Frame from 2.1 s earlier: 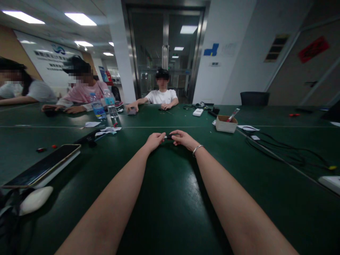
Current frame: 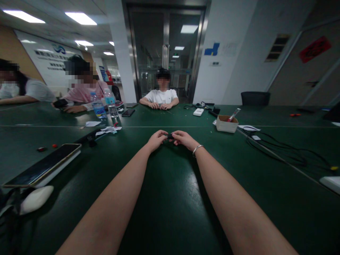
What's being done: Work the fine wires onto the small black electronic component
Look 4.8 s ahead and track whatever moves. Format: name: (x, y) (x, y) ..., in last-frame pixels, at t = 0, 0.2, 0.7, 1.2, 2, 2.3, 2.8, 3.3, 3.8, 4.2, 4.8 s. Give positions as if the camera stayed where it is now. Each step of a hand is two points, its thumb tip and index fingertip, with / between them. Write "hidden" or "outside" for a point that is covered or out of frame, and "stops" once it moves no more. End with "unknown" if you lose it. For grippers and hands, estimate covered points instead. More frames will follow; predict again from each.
right hand: (171, 135)/(171, 135) (171, 135)/(171, 135) (172, 135)/(171, 135) (172, 135)/(171, 135) (172, 136)/(171, 135) (173, 133)/(172, 137) (172, 131)/(173, 138) (172, 134)/(171, 134) (173, 136)/(172, 130) (173, 135)/(171, 129) (173, 134)/(175, 126)

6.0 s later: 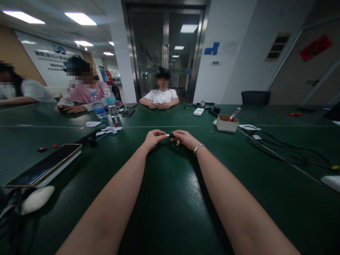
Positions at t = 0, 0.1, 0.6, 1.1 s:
left hand: (168, 137)/(165, 134) (168, 135)/(165, 134) (169, 135)/(166, 137) (163, 129)/(162, 137)

